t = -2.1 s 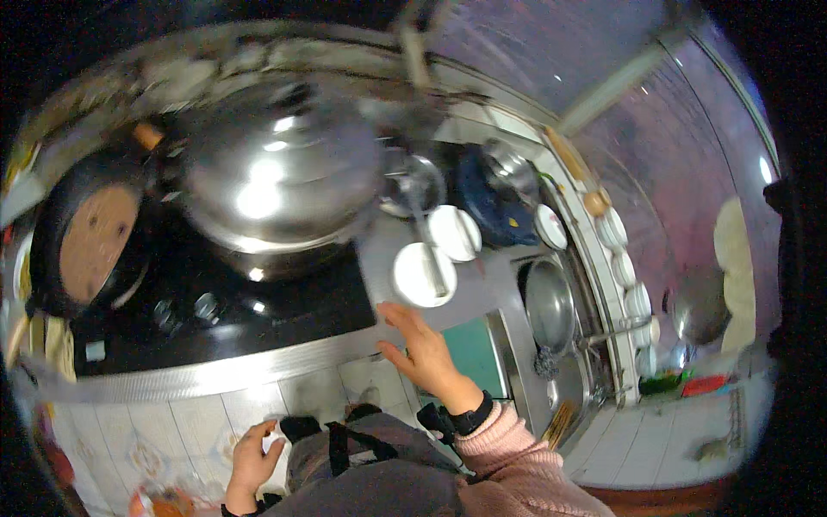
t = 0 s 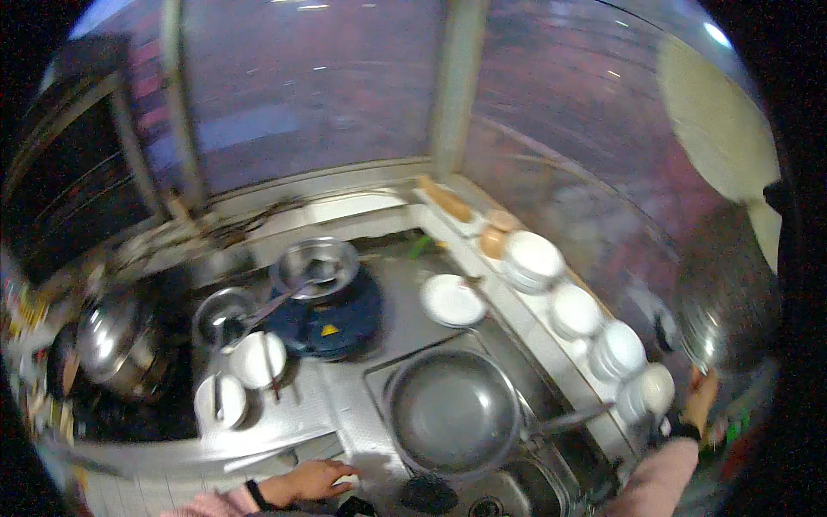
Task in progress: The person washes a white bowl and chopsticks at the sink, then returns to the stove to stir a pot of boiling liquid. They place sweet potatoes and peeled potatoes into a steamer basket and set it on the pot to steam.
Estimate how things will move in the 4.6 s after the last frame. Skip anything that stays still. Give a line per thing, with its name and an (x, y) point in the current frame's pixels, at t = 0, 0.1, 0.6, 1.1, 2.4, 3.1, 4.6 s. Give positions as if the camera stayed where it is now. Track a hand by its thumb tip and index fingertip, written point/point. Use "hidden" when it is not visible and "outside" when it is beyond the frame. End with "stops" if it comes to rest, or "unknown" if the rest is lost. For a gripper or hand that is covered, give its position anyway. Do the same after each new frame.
perforated steel steamer basket: (724, 291) (719, 289) (708, 290) (697, 318) hidden hidden hidden
right hand: (706, 367)/(700, 362) (714, 363)/(705, 361) (701, 357)/(691, 355) (691, 346)/(686, 339) (55, 377)/(62, 384) unknown

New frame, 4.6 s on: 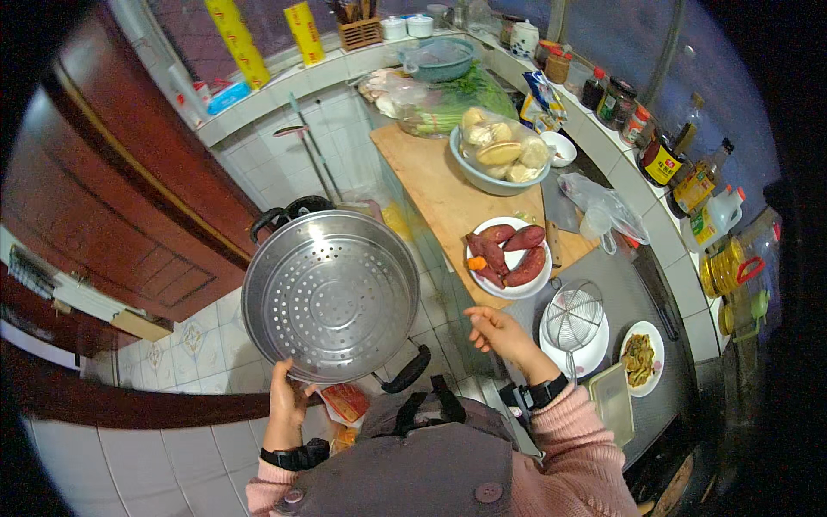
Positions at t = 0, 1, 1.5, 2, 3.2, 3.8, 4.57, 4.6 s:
perforated steel steamer basket: (331, 297) (400, 201) (401, 207) (404, 206) (404, 203) (402, 209) hidden hidden
long curved sweet potato: (526, 269) (526, 269) (531, 278) (538, 288) (426, 200) stops
left hand: (286, 357)/(298, 351) (339, 209)/(350, 217) (345, 214)/(353, 225) (348, 218)/(359, 228) (353, 219)/(356, 226) (343, 216)/(353, 226) unknown
right hand: (474, 319)/(465, 316) (525, 300)/(522, 301) (538, 279)/(558, 285) (540, 281)/(557, 289) (429, 188)/(452, 178) (561, 267)/(566, 272) (532, 297)/(545, 299) (533, 299)/(547, 300)

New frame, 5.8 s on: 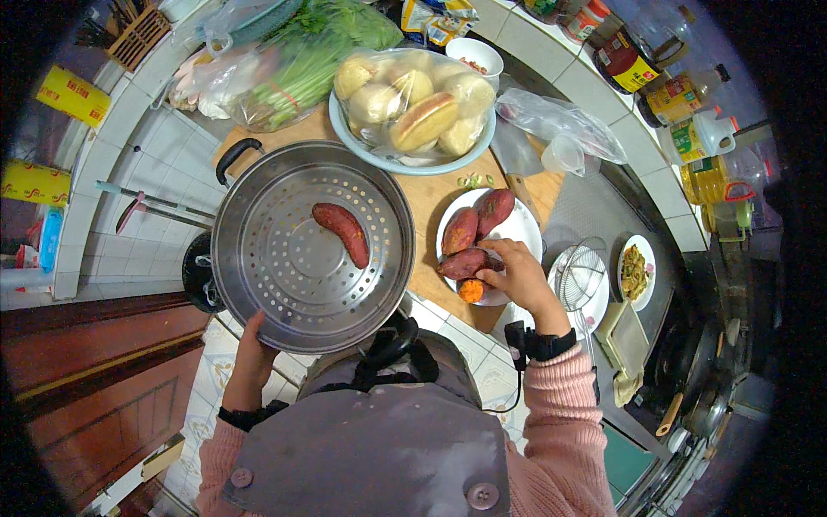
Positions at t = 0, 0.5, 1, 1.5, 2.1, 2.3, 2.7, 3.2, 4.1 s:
long curved sweet potato: (345, 230) (345, 230) (345, 230) (345, 230) (345, 230) (345, 230) (345, 230) (348, 223) (345, 274)
rough tapered sweet potato: (467, 264) (491, 240) (418, 235) (322, 237) (308, 260) (309, 266) (300, 283) stops
left hand: (259, 312)/(273, 302) (261, 313)/(274, 304) (269, 312)/(279, 303) (280, 310)/(277, 298) (281, 311)/(279, 297) (280, 312)/(278, 296) (280, 311)/(280, 296) (282, 311)/(279, 295) (264, 311)/(281, 305)
right hand: (483, 275)/(485, 246) (507, 252)/(502, 243) (436, 227)/(428, 234) (345, 217)/(327, 248) (320, 243)/(314, 270) (340, 250)/(344, 265) (350, 297)/(354, 268) (342, 225)/(347, 202) (338, 271)/(337, 248)

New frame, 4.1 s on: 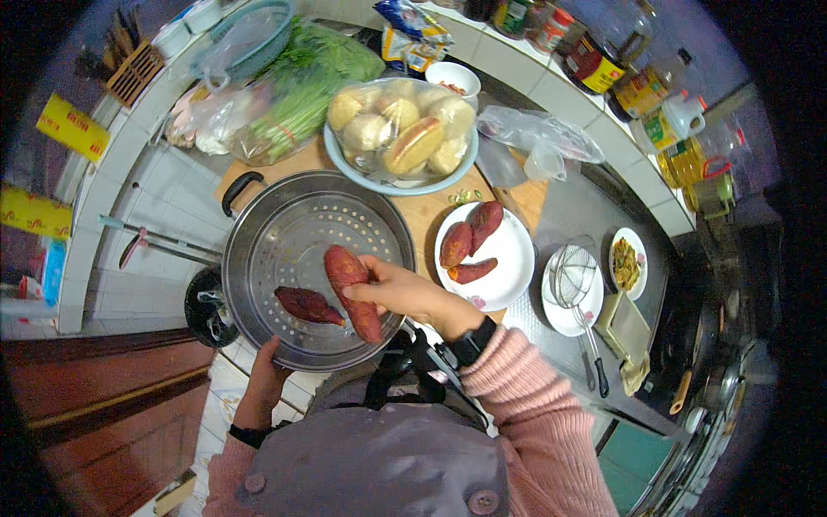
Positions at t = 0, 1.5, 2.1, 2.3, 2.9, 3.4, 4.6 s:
perforated steel steamer basket: (318, 269) (319, 272) (329, 269) (330, 267) (323, 268) (333, 268) (339, 256)
long curved sweet potato: (353, 292) (347, 264) stops
short plump sweet potato: (483, 222) (487, 222) (440, 209) (350, 224) (297, 259) (313, 246) (313, 246)
left hand: (274, 336)/(290, 331) (276, 338)/(290, 332) (286, 339)/(298, 331) (293, 336)/(295, 327) (295, 334)/(291, 318) (289, 335)/(301, 327) (305, 332)/(319, 328)
right hand: (346, 290)/(342, 270) (480, 222)/(505, 211) (439, 208)/(434, 171) (347, 234)/(329, 194) (312, 252)/(275, 240) (427, 249)/(420, 210) (456, 300)/(459, 285)

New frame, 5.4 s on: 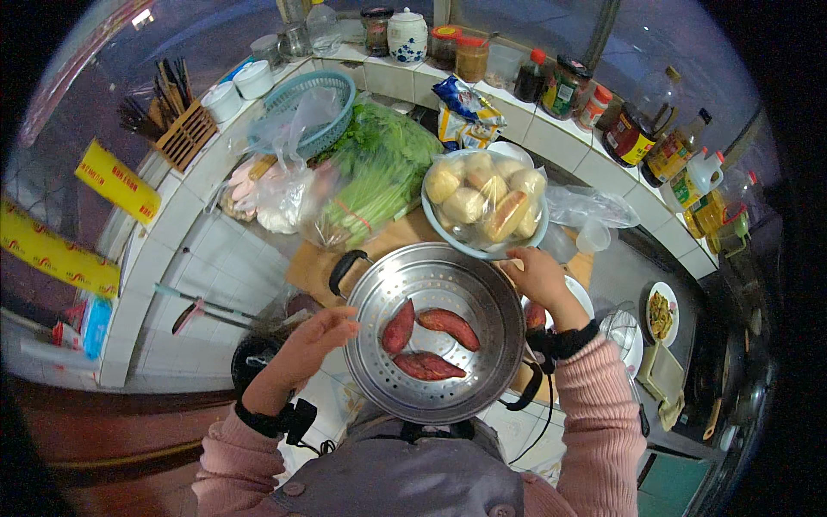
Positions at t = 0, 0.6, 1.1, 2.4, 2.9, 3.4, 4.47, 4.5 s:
perforated steel steamer basket: (434, 332) (432, 335) (465, 334) (590, 416) (599, 391) (611, 393) (617, 389) (617, 389)
light blue plastic colander: (485, 209) (485, 209) (485, 209) (485, 209) (485, 209) (485, 209) (455, 267) (456, 269)
clear plastic bag of pale buns: (485, 198) (485, 198) (485, 198) (485, 198) (485, 198) (485, 198) (446, 261) (448, 261)
left hand: (344, 329)/(351, 315) (336, 277)/(344, 279) (335, 262)/(343, 259) (584, 340)/(582, 336) (596, 315)/(592, 300) (465, 255)/(461, 262) (361, 281)/(356, 242) (364, 282)/(357, 235)
right hand: (505, 265)/(512, 256) (526, 371)/(538, 362) (558, 383)/(556, 371) (620, 477)/(622, 469) (632, 457)/(625, 447) (640, 436)/(651, 427) (483, 333)/(517, 295) (481, 331)/(517, 291)

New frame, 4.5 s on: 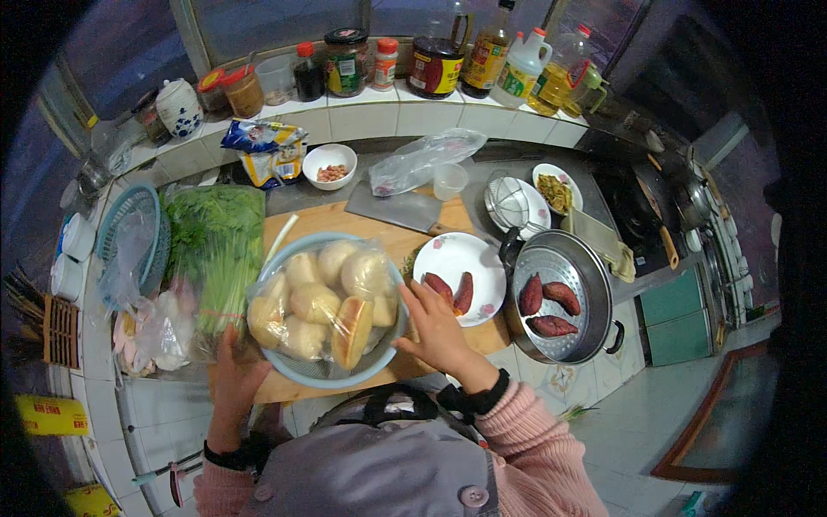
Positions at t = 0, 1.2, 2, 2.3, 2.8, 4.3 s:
left hand: (271, 368)/(238, 331) (269, 299)/(256, 293) (341, 343)/(325, 312) (325, 317)/(316, 301) (283, 335)/(281, 323) (276, 370)/(278, 349)
right hand: (397, 340)/(403, 286) (374, 287)/(376, 260) (389, 331)/(392, 328) (393, 295)/(388, 279) (413, 267)/(418, 258) (397, 298)/(387, 260)

